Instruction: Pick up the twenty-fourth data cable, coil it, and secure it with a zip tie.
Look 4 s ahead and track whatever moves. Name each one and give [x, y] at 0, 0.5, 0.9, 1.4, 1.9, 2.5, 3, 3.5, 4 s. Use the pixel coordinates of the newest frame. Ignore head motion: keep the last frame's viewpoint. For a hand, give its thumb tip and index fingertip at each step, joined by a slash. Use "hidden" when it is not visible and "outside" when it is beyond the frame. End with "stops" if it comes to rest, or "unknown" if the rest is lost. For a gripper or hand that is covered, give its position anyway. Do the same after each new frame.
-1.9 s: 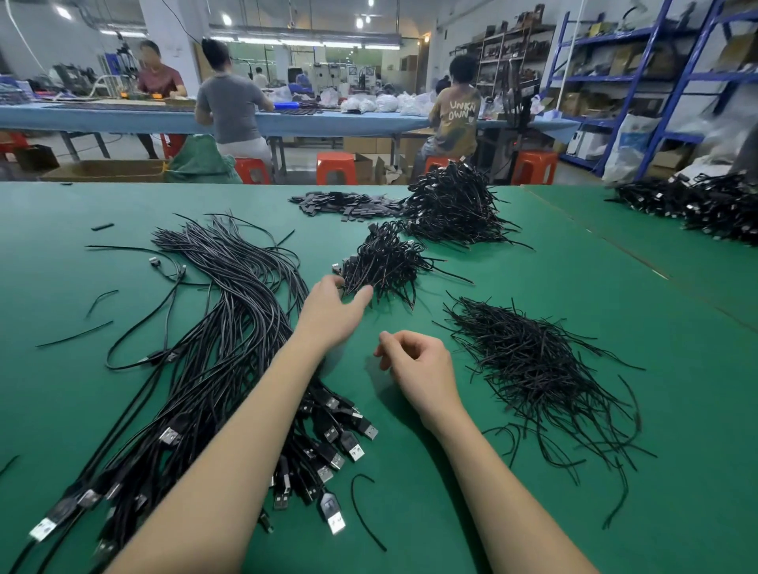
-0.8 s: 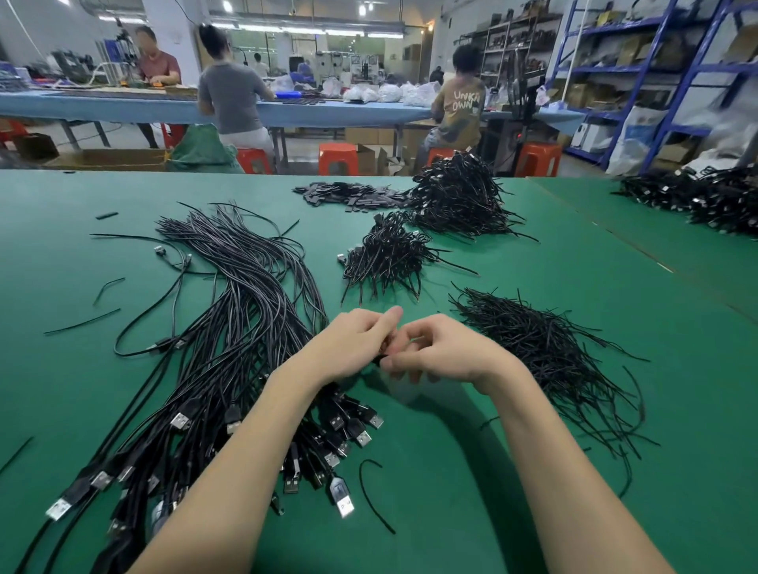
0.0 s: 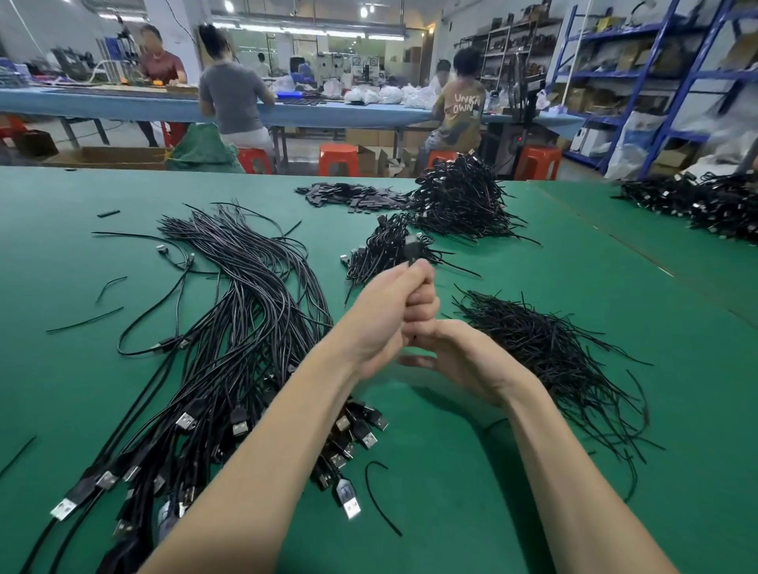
black USB data cable: [411, 253] [431, 352] [432, 339] [427, 298] [386, 315] [402, 324] [384, 322] [391, 305] [402, 317]
left hand: [430, 263]/[424, 284] [361, 243]/[374, 254] [311, 223]/[308, 228] [404, 277]/[434, 294] [343, 236]/[385, 220] [408, 293]/[431, 318] [398, 284]/[432, 306] [381, 271]/[419, 276] [389, 275]/[382, 293]
right hand: [410, 341]/[387, 336] [410, 314]/[407, 340] [440, 347]/[433, 362] [435, 268]/[440, 267] [412, 359]/[412, 387] [458, 268]/[452, 255] [438, 316]/[444, 317] [408, 333]/[411, 334] [414, 321]/[414, 320]

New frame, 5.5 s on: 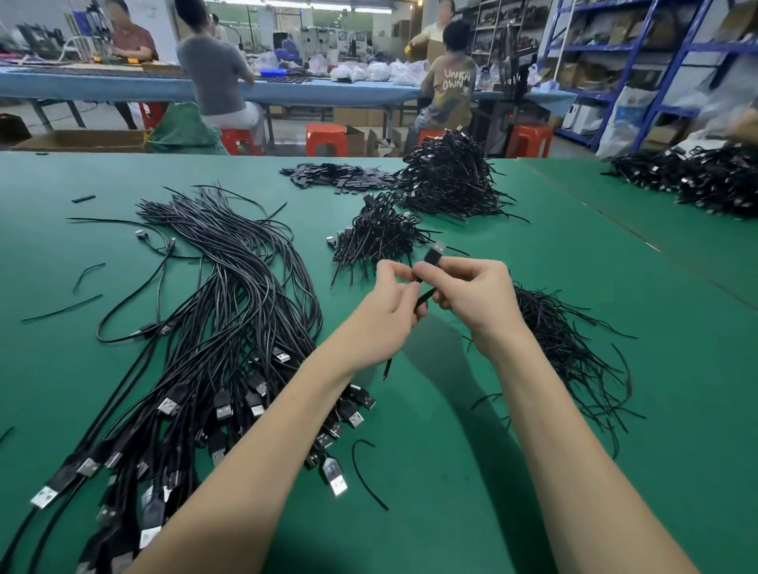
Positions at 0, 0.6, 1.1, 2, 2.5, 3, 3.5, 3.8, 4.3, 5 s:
black USB data cable: [423, 296] [385, 297] [379, 296] [389, 287] [388, 287] [379, 280] [431, 344] [398, 317] [399, 305] [396, 295]
black twist tie: hidden hidden [462, 326] [395, 291] [389, 292] [396, 288] [430, 325] [404, 299] [411, 292] [400, 272]
left hand: [415, 286]/[417, 286] [385, 292]/[384, 284] [382, 289]/[377, 281] [381, 293]/[381, 289] [381, 288]/[382, 293] [370, 269]/[372, 280] [430, 336]/[418, 343] [410, 305]/[398, 309] [413, 301]/[412, 297] [396, 274]/[382, 271]
right hand: [419, 269]/[425, 286] [478, 334]/[466, 330] [465, 323]/[461, 324] [405, 290]/[401, 289] [395, 296]/[386, 295] [404, 295]/[404, 286] [436, 327]/[429, 301] [415, 300]/[413, 281] [412, 291]/[419, 295] [406, 266]/[407, 271]

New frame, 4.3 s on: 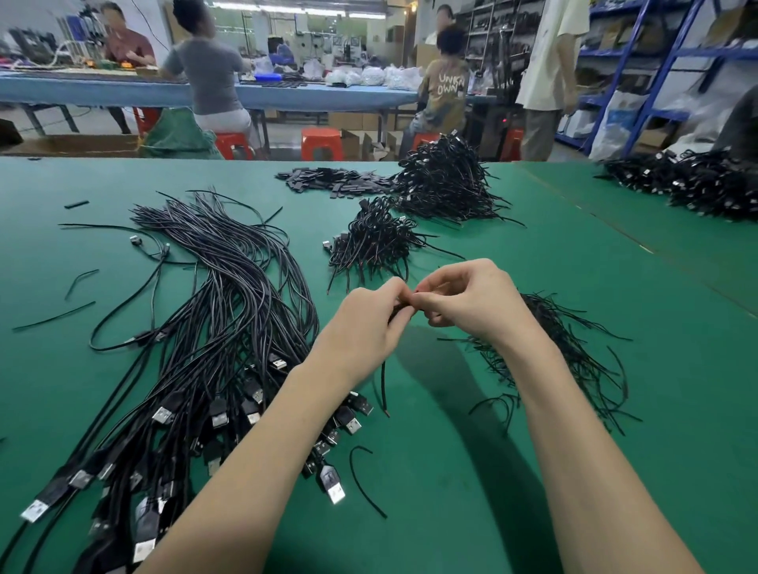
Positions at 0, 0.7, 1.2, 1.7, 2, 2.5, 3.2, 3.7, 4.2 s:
black USB data cable: [397, 310] [394, 300] [391, 290] [386, 286] [379, 273] [377, 282] [373, 291] stops
black twist tie: [409, 297] [398, 278] [405, 283] [393, 275] [391, 269] [389, 272] [386, 274] [391, 268] [385, 276]
left hand: [411, 306]/[410, 302] [394, 279]/[380, 277] [403, 285]/[393, 270] [394, 278]/[384, 265] [389, 268]/[375, 258] [387, 271]/[375, 263] [383, 274]/[381, 269] [389, 270]/[381, 265] [383, 274]/[383, 271]
right hand: [410, 296]/[417, 300] [404, 271]/[405, 276] [405, 289]/[406, 287] [399, 271]/[403, 275] [388, 271]/[393, 275] [390, 276]/[397, 282] [396, 287]/[388, 266] [392, 266]/[396, 275] [393, 278]/[395, 278]

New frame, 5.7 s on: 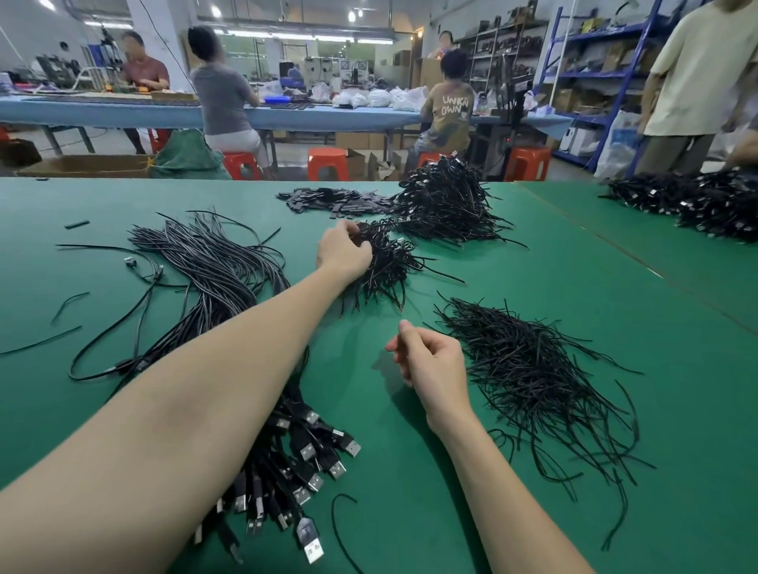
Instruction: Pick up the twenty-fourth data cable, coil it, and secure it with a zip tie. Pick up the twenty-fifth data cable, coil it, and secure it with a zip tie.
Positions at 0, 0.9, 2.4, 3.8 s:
black USB data cable: hidden hidden [394, 263] [384, 344]
left hand: [363, 240]/[356, 229] [353, 338]/[354, 354] [400, 266]/[399, 312] [382, 295]/[417, 336]
right hand: [402, 321]/[386, 352] [373, 337]/[367, 368] [425, 287]/[359, 323] [448, 294]/[443, 283]

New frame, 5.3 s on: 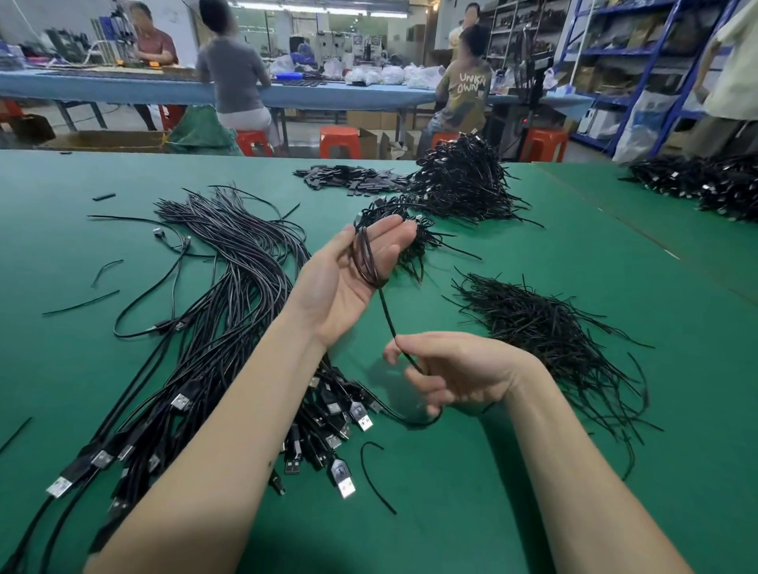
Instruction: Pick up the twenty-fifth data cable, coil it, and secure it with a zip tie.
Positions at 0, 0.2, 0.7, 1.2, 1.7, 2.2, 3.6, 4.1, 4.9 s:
black USB data cable: [373, 275] [360, 271] [386, 286] [389, 285] [390, 306] [366, 267] [404, 285] [429, 301] [391, 302]
left hand: [357, 225]/[405, 228] [361, 227]/[407, 232] [383, 254]/[412, 278] [378, 249]/[407, 272] [404, 272]/[422, 308] [353, 241]/[374, 252] [397, 268]/[415, 268] [425, 296]/[435, 310] [393, 289]/[390, 286]
right hand: [384, 346]/[394, 365] [406, 320]/[432, 327] [411, 275]/[401, 264] [438, 271]/[430, 256] [457, 275]/[445, 256] [401, 327]/[387, 325] [384, 325]/[386, 337] [419, 272]/[422, 286] [453, 304]/[452, 307]

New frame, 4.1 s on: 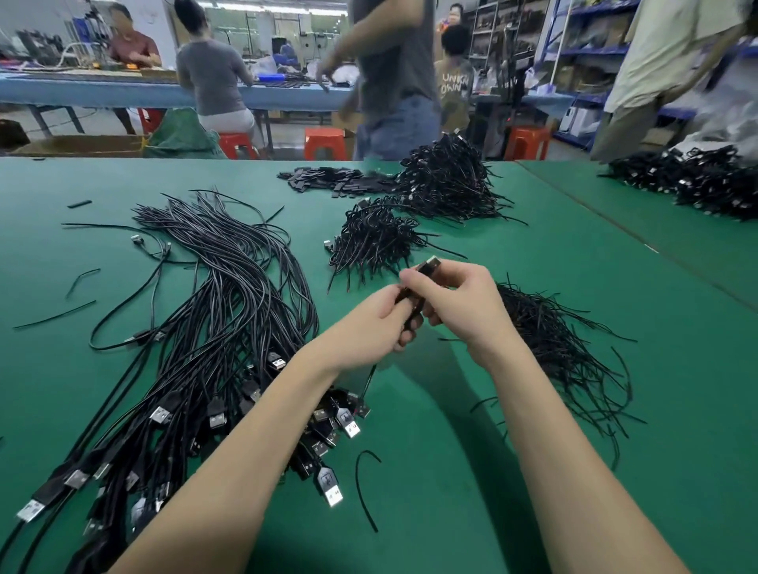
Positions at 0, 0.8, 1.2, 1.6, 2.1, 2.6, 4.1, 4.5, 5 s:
black USB data cable: [415, 302] [378, 303] [399, 305] [408, 307] [395, 294] [395, 300] [397, 287] [386, 291] [413, 338]
black twist tie: hidden [431, 300] [407, 285] [417, 291] [418, 255] [398, 293] [402, 302] [401, 300] [413, 314]
left hand: [411, 297]/[421, 310] [379, 291]/[376, 288] [397, 299]/[394, 299] [402, 295]/[399, 301] [388, 289]/[383, 298] [386, 290]/[389, 301] [387, 280]/[383, 300] [382, 278]/[376, 291] [415, 330]/[403, 342]
right hand: [404, 273]/[407, 287] [439, 303]/[439, 307] [407, 285]/[415, 284] [419, 285]/[422, 290] [427, 270]/[423, 252] [409, 292]/[402, 288] [401, 311]/[390, 313] [405, 313]/[393, 301] [430, 344]/[425, 312]

